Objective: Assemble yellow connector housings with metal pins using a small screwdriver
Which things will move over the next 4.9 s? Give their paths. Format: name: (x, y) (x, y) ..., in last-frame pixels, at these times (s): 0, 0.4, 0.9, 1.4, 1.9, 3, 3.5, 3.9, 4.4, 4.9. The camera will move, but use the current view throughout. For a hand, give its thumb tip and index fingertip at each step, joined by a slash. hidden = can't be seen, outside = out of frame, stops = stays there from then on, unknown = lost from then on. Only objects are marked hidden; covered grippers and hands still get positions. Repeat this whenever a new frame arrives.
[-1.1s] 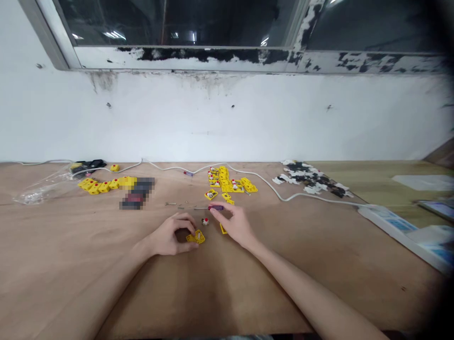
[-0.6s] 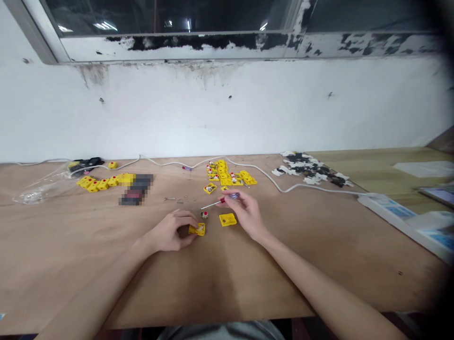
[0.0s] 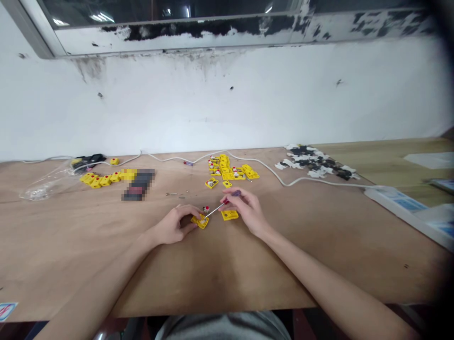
small screwdriver with purple and red handle: (224, 202) (225, 202) (223, 201) (223, 202) (218, 204) (199, 198) (199, 200) (200, 202) hidden hidden
right hand: (227, 194)/(224, 193) (228, 194)/(226, 192) (225, 193)/(223, 192) (225, 194)/(223, 193) (219, 197)/(218, 196) (197, 203)/(188, 192) (190, 206)/(173, 203) (196, 202)/(184, 195) (194, 207)/(181, 203) (198, 214)/(183, 205)

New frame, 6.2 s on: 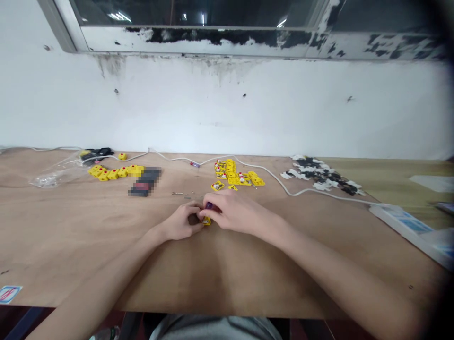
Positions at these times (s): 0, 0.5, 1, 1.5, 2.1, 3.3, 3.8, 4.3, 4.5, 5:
small screwdriver with purple and red handle: (208, 207) hidden hidden hidden (237, 195) (255, 202) stops
yellow connector housing base: (207, 221) (207, 222) (207, 222) (206, 223) (199, 210) (220, 225) stops
yellow connector housing cover: hidden hidden hidden hidden (237, 217) (241, 215) (246, 212) (251, 208) stops
small red and white button part: hidden hidden hidden hidden (214, 210) (214, 210) (214, 210) (220, 215) (222, 214) (230, 210)
left hand: (203, 225)/(206, 222) (203, 225)/(205, 223) (203, 226)/(205, 220) (204, 225)/(204, 224) (202, 219)/(198, 221) (211, 212)/(216, 204) (218, 212)/(217, 212) (218, 225)/(222, 216) (217, 235)/(219, 221) (218, 232)/(220, 226)
right hand: (201, 212)/(208, 212) (214, 213)/(211, 214) (207, 216)/(206, 216) (213, 223)/(211, 222) (236, 197)/(232, 205) (237, 217)/(229, 214) (233, 214)/(225, 207) (226, 215)/(221, 215) (228, 213)/(223, 213) (235, 209)/(229, 207)

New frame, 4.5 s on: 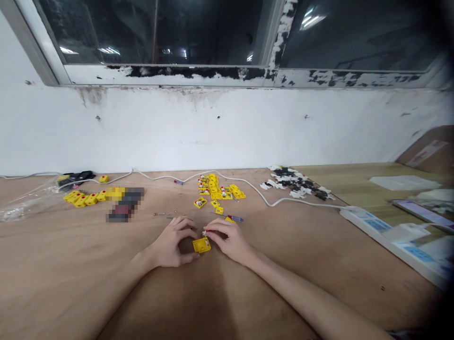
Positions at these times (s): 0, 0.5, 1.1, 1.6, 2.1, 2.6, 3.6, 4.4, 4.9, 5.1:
small red and white button part: (205, 232) (212, 227) (211, 233) (204, 242) (203, 242) (203, 246) stops
right hand: (207, 232)/(203, 232) (214, 227)/(209, 225) (214, 231)/(208, 230) (206, 241)/(200, 241) (201, 244)/(201, 242) (202, 246)/(199, 245) (203, 248)/(197, 251) (202, 247)/(199, 249) stops

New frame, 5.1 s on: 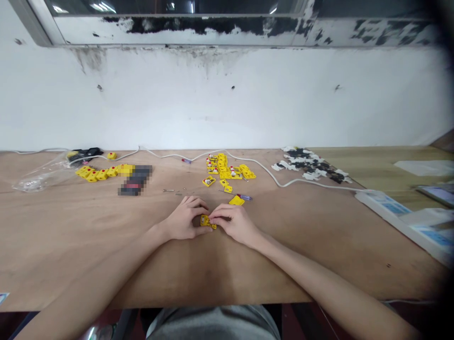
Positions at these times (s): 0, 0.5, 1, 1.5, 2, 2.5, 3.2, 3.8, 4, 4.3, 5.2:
small screwdriver with purple and red handle: (239, 195) (239, 195) (239, 195) (240, 196) (238, 195) (239, 198) (242, 201) (244, 203) (246, 192) (254, 185) (218, 190)
left hand: (213, 232)/(213, 218) (213, 231)/(212, 219) (202, 222)/(206, 203) (163, 189)/(164, 189) (200, 207)/(202, 206) (187, 198)/(186, 192) (159, 181)/(146, 164) (195, 210)/(196, 210) (192, 210)/(194, 208) (190, 213)/(194, 211) (194, 217)/(194, 217)
right hand: (212, 218)/(208, 221) (212, 218)/(211, 221) (218, 213)/(213, 212) (239, 196)/(236, 194) (239, 197)/(236, 193) (240, 199)/(240, 200) (244, 199)/(244, 202) (251, 206)/(251, 205) (250, 191)/(250, 191) (258, 179)/(257, 174) (218, 194)/(218, 181)

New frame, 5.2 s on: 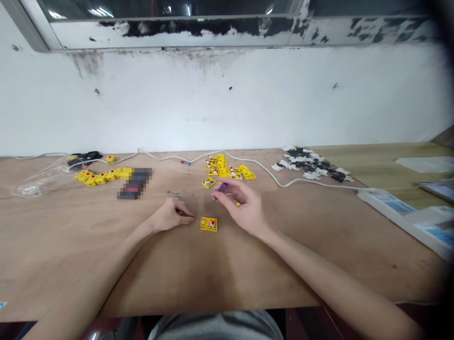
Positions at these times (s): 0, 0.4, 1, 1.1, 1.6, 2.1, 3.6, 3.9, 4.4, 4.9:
small screwdriver with purple and red handle: (218, 193) (196, 199) (191, 202) (191, 204) (191, 202) (201, 197) (213, 219) (215, 217) (216, 219) (214, 221)
left hand: (194, 220)/(194, 220) (194, 220)/(192, 222) (193, 219)/(193, 222) (193, 220)/(193, 223) (194, 219)/(193, 223) (193, 220)/(194, 220) (207, 224)/(210, 222) (210, 222)/(210, 221) (211, 225)/(211, 225) (211, 225)/(211, 226)
right hand: (218, 197)/(217, 183) (195, 201)/(193, 193) (187, 200)/(184, 198) (188, 199)/(183, 199) (190, 201)/(181, 196) (203, 191)/(191, 190) (213, 221)/(206, 220) (211, 220)/(209, 220) (214, 223)/(211, 223) (212, 224)/(211, 222)

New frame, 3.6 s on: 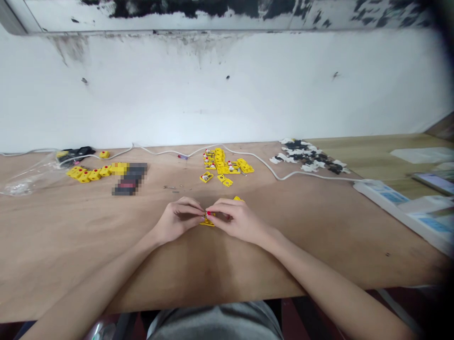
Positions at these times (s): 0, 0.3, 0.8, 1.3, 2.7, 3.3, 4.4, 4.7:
small screwdriver with purple and red handle: (211, 213) (213, 212) (214, 213) (213, 215) (222, 203) (222, 204) (212, 212) (210, 208)
right hand: (211, 216)/(204, 215) (209, 215)/(207, 215) (212, 217)/(209, 217) (211, 218)/(209, 216) (223, 200)/(220, 195) (223, 200)/(221, 195) (213, 209)/(205, 201) (211, 206)/(198, 198)

